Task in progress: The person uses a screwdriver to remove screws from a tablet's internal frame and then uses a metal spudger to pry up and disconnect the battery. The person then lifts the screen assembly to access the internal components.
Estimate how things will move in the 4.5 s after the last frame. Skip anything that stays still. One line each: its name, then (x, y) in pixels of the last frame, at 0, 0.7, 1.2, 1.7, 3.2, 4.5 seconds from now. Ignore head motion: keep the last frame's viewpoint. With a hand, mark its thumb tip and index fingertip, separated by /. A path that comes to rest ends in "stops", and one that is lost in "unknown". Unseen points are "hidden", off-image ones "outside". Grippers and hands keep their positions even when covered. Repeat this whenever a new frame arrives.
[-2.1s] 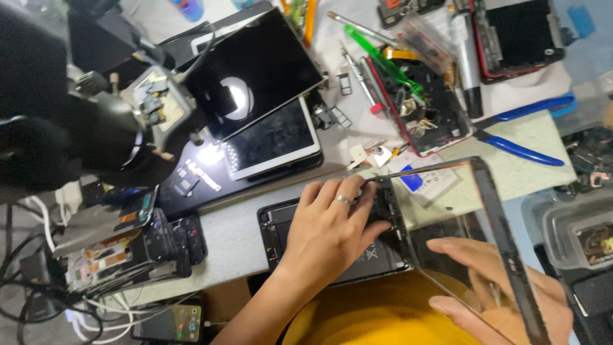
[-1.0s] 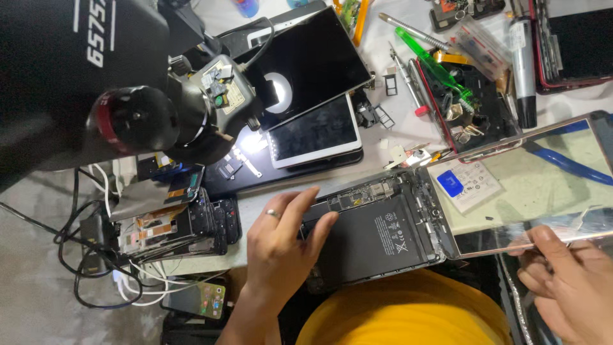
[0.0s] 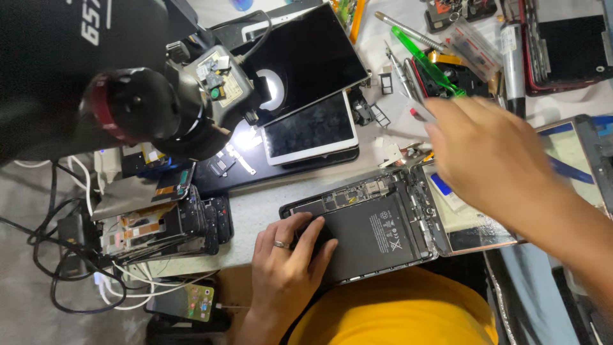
opened tablet body with battery: (359, 233) (359, 234) (361, 231) (356, 233) (398, 223) (398, 223)
black LCD panel with white back: (302, 62) (302, 62) (305, 62) (334, 64) (337, 261) (391, 208)
metal tweezers: (414, 96) (383, 114) stops
left hand: (330, 240)/(318, 218) (324, 246)/(311, 225) (324, 249)/(310, 229) (322, 250)/(307, 230) (258, 220)/(324, 165) (314, 264)/(309, 178)
right hand: (436, 136)/(436, 114) (381, 66)/(378, 54) (350, 38)/(346, 43) (407, 40)/(400, 39) (359, 332)/(356, 325) (464, 231)/(456, 194)

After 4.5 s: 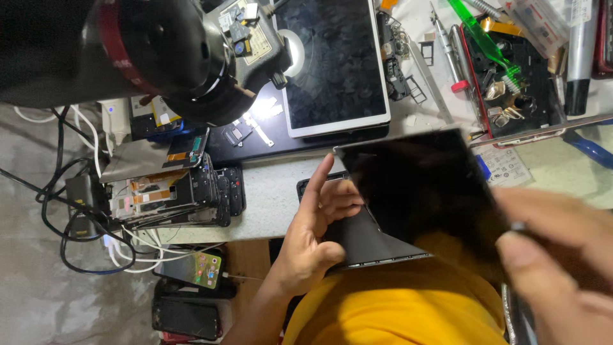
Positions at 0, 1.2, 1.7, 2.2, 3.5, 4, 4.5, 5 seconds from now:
opened tablet body with battery: (369, 235) (369, 235) (369, 235) (369, 235) (369, 235) (394, 217) (383, 217) (381, 217)
clear glass digitizer frame: (546, 168) (546, 168) (546, 168) (546, 168) (546, 168) (546, 168) (546, 192) (539, 192)
black LCD panel with white back: (426, 201) (332, 245) (351, 220) (346, 251) (383, 228) (379, 219) (373, 219) (371, 219)
left hand: (334, 256)/(330, 158) (263, 218)/(325, 187) (256, 220)/(315, 191) (255, 228)/(318, 189) (344, 230)/(317, 168) (336, 216)/(312, 163) (323, 211)/(299, 173) (320, 210)/(302, 179)
right hand: (506, 233)/(500, 191) (324, 223)/(305, 235) (311, 201)/(300, 216) (307, 233)/(290, 254) (356, 203)/(331, 192) (508, 283)/(499, 269) (534, 259)/(531, 236) (532, 260)/(533, 238)

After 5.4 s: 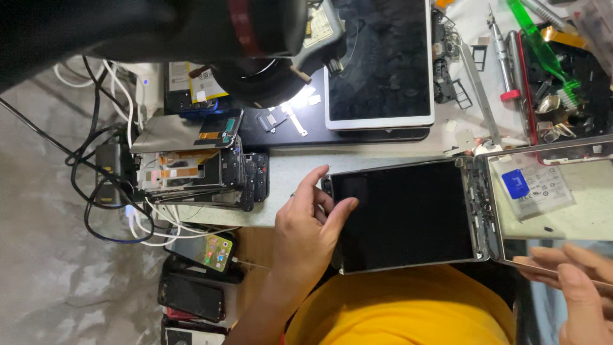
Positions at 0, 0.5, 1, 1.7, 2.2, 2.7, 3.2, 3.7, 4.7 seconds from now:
clear glass digitizer frame: (556, 201) (540, 205) hidden hidden hidden hidden hidden hidden hidden
black LCD panel with white back: (402, 216) (428, 239) (563, 214) (579, 217) (578, 221) (575, 225) (580, 208) (581, 219) (581, 220)
left hand: (353, 203)/(328, 171) (428, 326)/(396, 224) (526, 298)/(488, 218) (494, 276)/(486, 226) (466, 281)/(468, 218) (479, 260)/(476, 210) (489, 260)/(477, 205) (478, 263)/(479, 208) (444, 163)/(446, 155)
right hand: (569, 268)/(567, 248) (570, 261)/(564, 245) (550, 267)/(564, 243) (567, 278)/(578, 254) (557, 282)/(576, 259) (530, 291)/(545, 260) (530, 288)/(548, 258) (533, 283)/(545, 259) (535, 285)/(551, 263)

